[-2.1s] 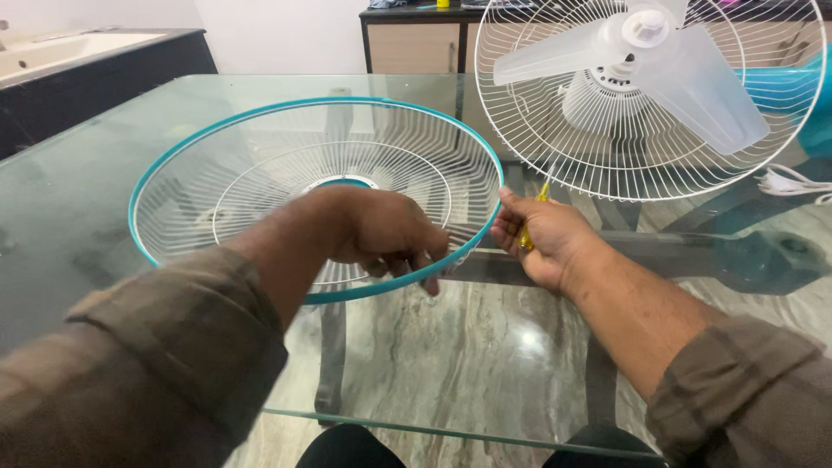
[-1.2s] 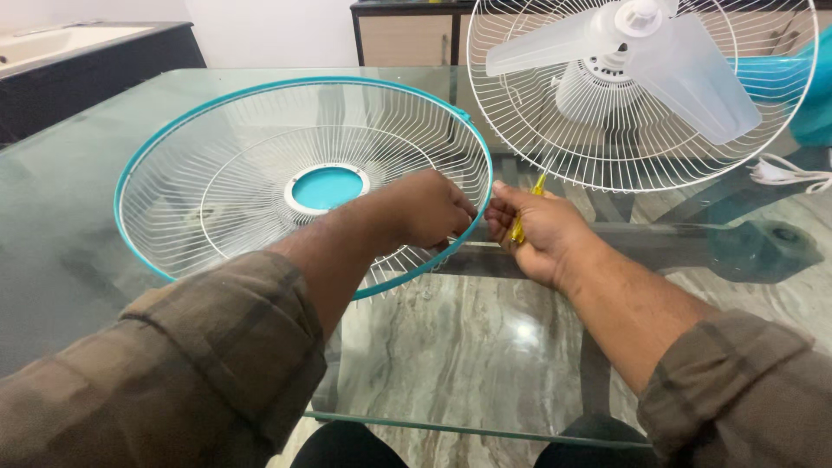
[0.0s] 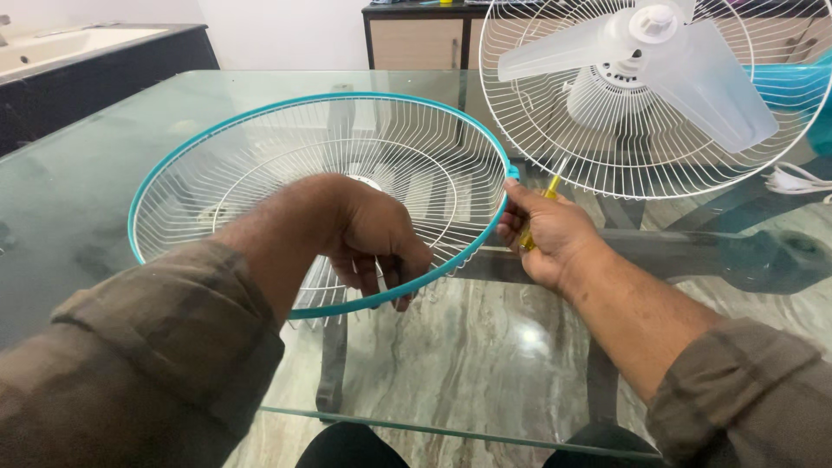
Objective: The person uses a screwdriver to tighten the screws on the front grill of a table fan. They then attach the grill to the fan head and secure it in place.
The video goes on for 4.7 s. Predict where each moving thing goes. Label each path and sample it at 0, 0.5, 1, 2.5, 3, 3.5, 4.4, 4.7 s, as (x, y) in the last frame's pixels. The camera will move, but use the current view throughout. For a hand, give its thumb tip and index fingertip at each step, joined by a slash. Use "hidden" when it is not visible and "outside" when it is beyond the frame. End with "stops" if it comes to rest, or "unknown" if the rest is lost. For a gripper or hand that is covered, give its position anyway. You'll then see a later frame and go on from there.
left hand: (423, 282)/(411, 292) (484, 213)/(480, 226) (492, 223)/(474, 241) (481, 229)/(477, 235) (476, 237)/(459, 245) (425, 265)/(414, 284) (505, 224)/(470, 245) (495, 228)/(480, 241)
right hand: (511, 183)/(510, 193) (526, 179)/(516, 197) (503, 199)/(515, 203) (493, 207)/(517, 205) (503, 192)/(504, 202) (529, 175)/(528, 190) (513, 195)/(517, 197) (512, 195)/(514, 199)

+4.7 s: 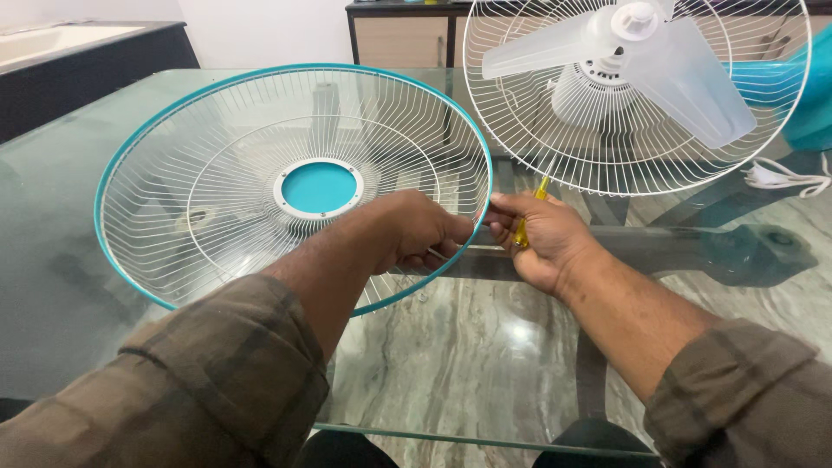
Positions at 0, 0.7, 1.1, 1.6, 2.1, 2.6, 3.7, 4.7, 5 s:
teal-rimmed wire fan grill: (313, 186) (310, 191) (311, 189) (312, 186) (331, 189) (331, 187) (297, 205) (312, 202) (316, 198)
left hand: (481, 228)/(466, 241) (438, 238)/(439, 246) (464, 227)/(449, 245) (478, 223)/(461, 245) (414, 271)/(411, 284) (467, 219)/(457, 234) (485, 211)/(483, 221) (479, 259)/(457, 262) (454, 263)/(445, 272)
right hand: (498, 194)/(500, 199) (481, 202)/(505, 200) (486, 199)/(507, 201) (492, 198)/(512, 202) (500, 183)/(516, 188) (489, 188)/(509, 195) (489, 206)/(514, 202) (495, 195)/(514, 193) (500, 196)/(514, 190)

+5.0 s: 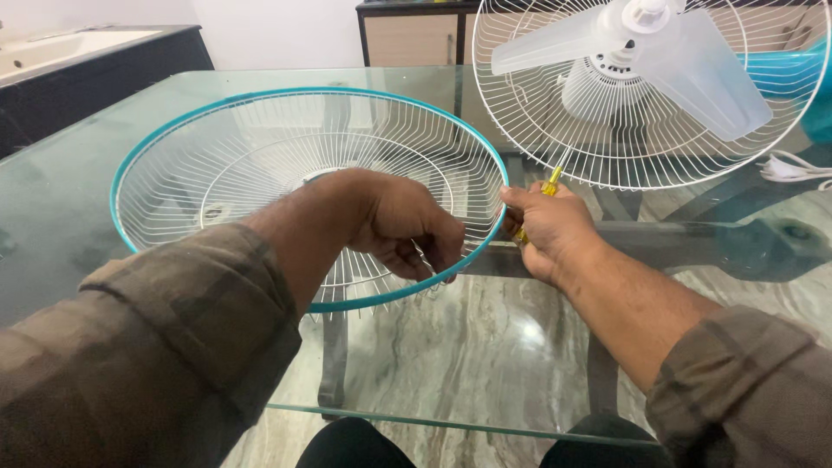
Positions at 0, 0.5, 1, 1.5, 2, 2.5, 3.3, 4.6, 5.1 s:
teal-rimmed wire fan grill: (328, 192) (306, 202) (308, 200) (327, 197) (314, 198) (314, 200) (322, 199) (320, 198) (339, 189)
yellow screwdriver: (547, 191) (530, 193) (531, 194) (545, 191) (530, 193) (535, 191) (540, 193) (536, 193) (546, 192)
left hand: (462, 255)/(453, 264) (488, 211)/(479, 223) (499, 208)/(486, 230) (438, 273)/(440, 283) (497, 204)/(489, 222) (491, 209)/(485, 221) (499, 226)/(485, 245) (499, 213)/(491, 231) (427, 274)/(425, 280)
right hand: (508, 190)/(523, 184) (490, 189)/(513, 198) (492, 199)/(512, 197) (505, 188)/(521, 189) (496, 198)/(513, 196) (496, 194)/(517, 195) (505, 187)/(526, 191) (501, 196)/(521, 200) (503, 188)/(524, 186)

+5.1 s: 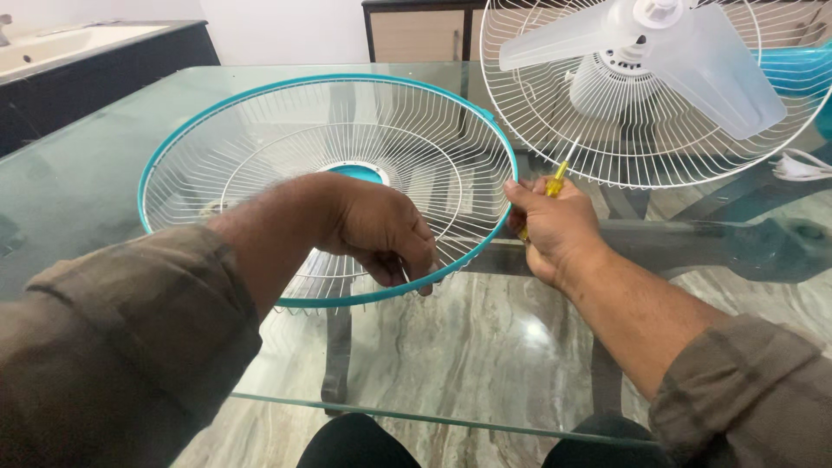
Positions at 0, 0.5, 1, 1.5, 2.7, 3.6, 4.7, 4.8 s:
teal-rimmed wire fan grill: (345, 185) (325, 187) (319, 186) (330, 191) (303, 196) (323, 203) (311, 202) (320, 200)
yellow screwdriver: (553, 189) (532, 187) (542, 188) (548, 189) (528, 187) (552, 185) (543, 189) (544, 187)
left hand: (433, 271)/(431, 277) (481, 205)/(474, 219) (492, 207)/(478, 220) (448, 271)/(451, 273) (482, 185)/(480, 201) (493, 259)/(475, 265) (499, 228)/(476, 247) (490, 246)/(466, 262)
right hand: (509, 185)/(530, 183) (488, 195)/(516, 198) (503, 194)/(528, 194) (508, 189)/(529, 188) (488, 198)/(510, 192) (507, 187)/(533, 185) (502, 180)/(524, 193) (502, 183)/(527, 191)

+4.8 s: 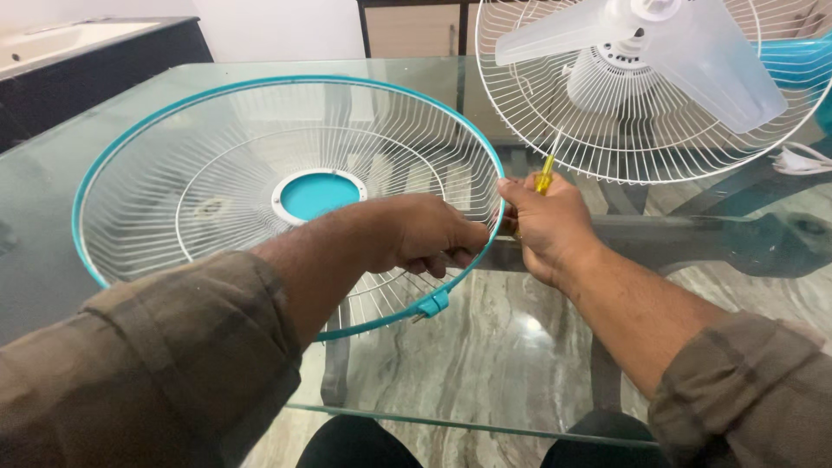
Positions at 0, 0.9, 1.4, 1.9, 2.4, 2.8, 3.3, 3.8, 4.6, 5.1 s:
teal-rimmed wire fan grill: (313, 198) (290, 202) (295, 197) (305, 208) (295, 201) (292, 206) (303, 201) (305, 204) (312, 193) (311, 190)
yellow screwdriver: (542, 183) (523, 187) (523, 182) (547, 180) (532, 181) (541, 181) (547, 182) (549, 183) (528, 181) (551, 182)
left hand: (487, 244)/(463, 260) (477, 185)/(473, 199) (481, 207)/(475, 219) (478, 218)/(474, 229) (484, 176)/(479, 193) (488, 176)/(480, 196) (506, 190)/(489, 219) (492, 239)/(474, 258) (491, 177)/(485, 195) (495, 186)/(483, 205)
right hand: (500, 180)/(525, 188) (478, 206)/(509, 194) (482, 203)/(510, 190) (498, 184)/(530, 184) (489, 197)/(518, 188) (507, 174)/(519, 180) (510, 185)/(530, 182) (506, 179)/(530, 182) (491, 184)/(506, 189) (506, 184)/(534, 179)

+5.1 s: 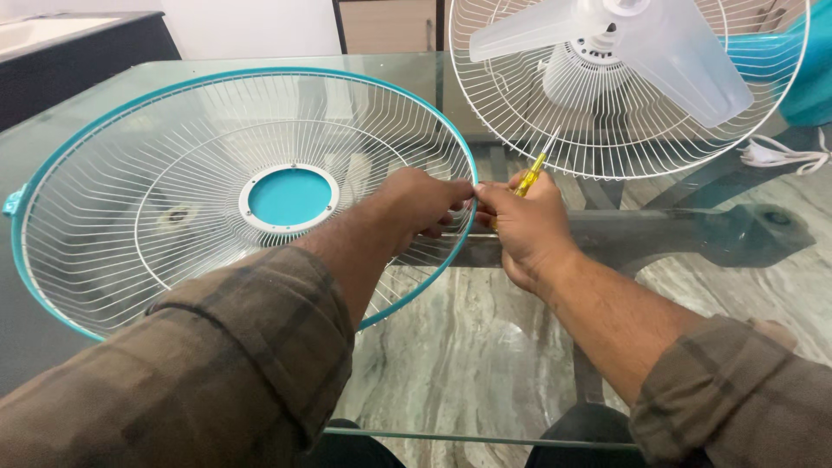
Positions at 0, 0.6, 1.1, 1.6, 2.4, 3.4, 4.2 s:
teal-rimmed wire fan grill: (281, 198) (286, 194) (294, 198) (292, 198) (291, 199) (293, 204) (296, 221)
left hand: (471, 187)/(460, 207) (480, 184)/(470, 204) (488, 205)/(455, 224) (483, 183)/(469, 203) (488, 184)/(470, 207) (367, 323)/(396, 289) (94, 285)/(111, 257)
right hand: (482, 185)/(510, 179) (490, 197)/(521, 180) (486, 181)/(516, 179) (492, 189)/(515, 184) (507, 184)/(520, 182) (497, 177)/(502, 186) (494, 173)/(507, 180)

